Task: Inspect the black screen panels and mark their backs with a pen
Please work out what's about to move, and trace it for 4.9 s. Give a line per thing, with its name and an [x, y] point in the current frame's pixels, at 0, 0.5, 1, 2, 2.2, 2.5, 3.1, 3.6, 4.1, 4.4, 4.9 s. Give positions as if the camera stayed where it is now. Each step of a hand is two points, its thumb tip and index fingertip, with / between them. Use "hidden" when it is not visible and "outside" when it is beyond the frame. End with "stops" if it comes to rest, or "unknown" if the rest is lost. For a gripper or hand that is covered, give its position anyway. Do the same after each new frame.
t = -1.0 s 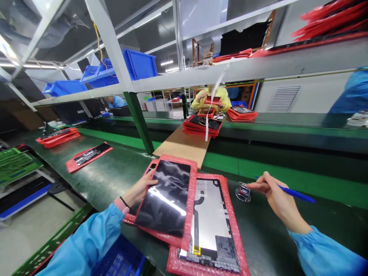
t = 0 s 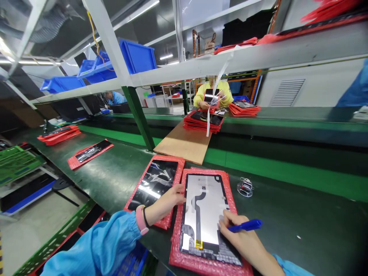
blue pen: [243, 226] [252, 216] [288, 197] [305, 191] [322, 197] [341, 204] [277, 200] [276, 207] [291, 206] [285, 202] [261, 194]
black screen panel: [206, 216] [209, 214] [211, 182] [246, 167] [268, 167] [262, 174] [211, 152] [209, 156] [200, 163] [219, 181] [216, 181]
left hand: [187, 202]/[188, 190] [198, 197]/[197, 190] [200, 172]/[199, 166] [219, 176]/[223, 180] [201, 155]/[201, 161] [195, 146]/[195, 150] [164, 143]/[167, 142] [162, 142]/[163, 142] [161, 143]/[162, 146] [170, 148]/[182, 154] [179, 159]/[189, 162]
right hand: [219, 224]/[231, 232] [226, 204]/[231, 216] [267, 176]/[253, 170] [278, 184]/[263, 173] unknown

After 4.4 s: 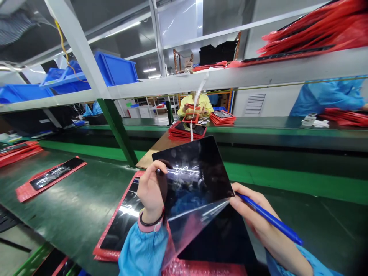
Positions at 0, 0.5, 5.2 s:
blue pen: [268, 217] [246, 210] hidden
black screen panel: [204, 203] [201, 203] [181, 205]
red bubble wrap sleeve: [198, 268] [198, 268] [180, 197]
left hand: [150, 167]/[164, 173] [161, 180]/[172, 182] [180, 229]/[173, 223]
right hand: [226, 198]/[223, 198] [217, 213]/[239, 174] unknown

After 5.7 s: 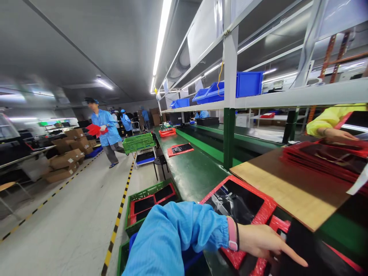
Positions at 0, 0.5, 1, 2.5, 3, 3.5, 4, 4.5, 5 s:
black screen panel: [313, 257] [301, 275] [229, 210] [236, 206] stops
red bubble wrap sleeve: [305, 253] outside [232, 218] [238, 212] stops
left hand: outside/[290, 253] [276, 237]/[278, 218] [229, 194]/[232, 188] [284, 247]/[280, 250] outside/[315, 262] outside/[364, 207] outside/[357, 202] outside unknown

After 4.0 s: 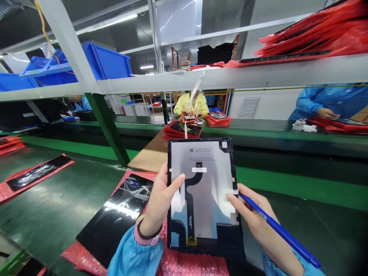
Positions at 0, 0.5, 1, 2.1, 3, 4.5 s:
blue pen: [278, 228] [283, 211] [290, 217] [306, 221] [271, 236] [279, 248]
black screen panel: [202, 195] [198, 176] [214, 192] [223, 185] [193, 166] [202, 211]
left hand: [184, 173]/[180, 156] [185, 178]/[188, 176] [217, 232]/[243, 226] [174, 170]/[174, 168] [145, 168]/[145, 166] [159, 182]/[170, 178]
right hand: [226, 193]/[233, 205] [248, 180]/[242, 168] [264, 201]/[240, 197] [277, 192]/[242, 183] [229, 211]/[238, 171] [227, 212]/[219, 202]

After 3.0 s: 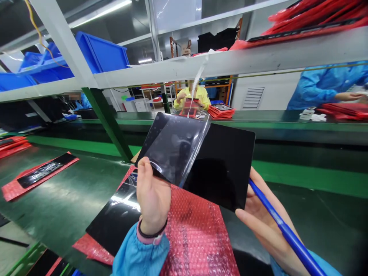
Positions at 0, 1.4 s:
blue pen: [285, 228] [293, 241]
black screen panel: [197, 159] [209, 205]
left hand: [147, 162]/[147, 160] [163, 176]/[174, 171]
right hand: [237, 203]/[246, 162] [235, 205]/[226, 194]

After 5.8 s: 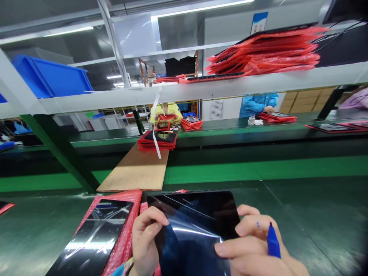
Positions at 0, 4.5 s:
left hand: [161, 221]/[164, 227] [156, 193]/[156, 180]

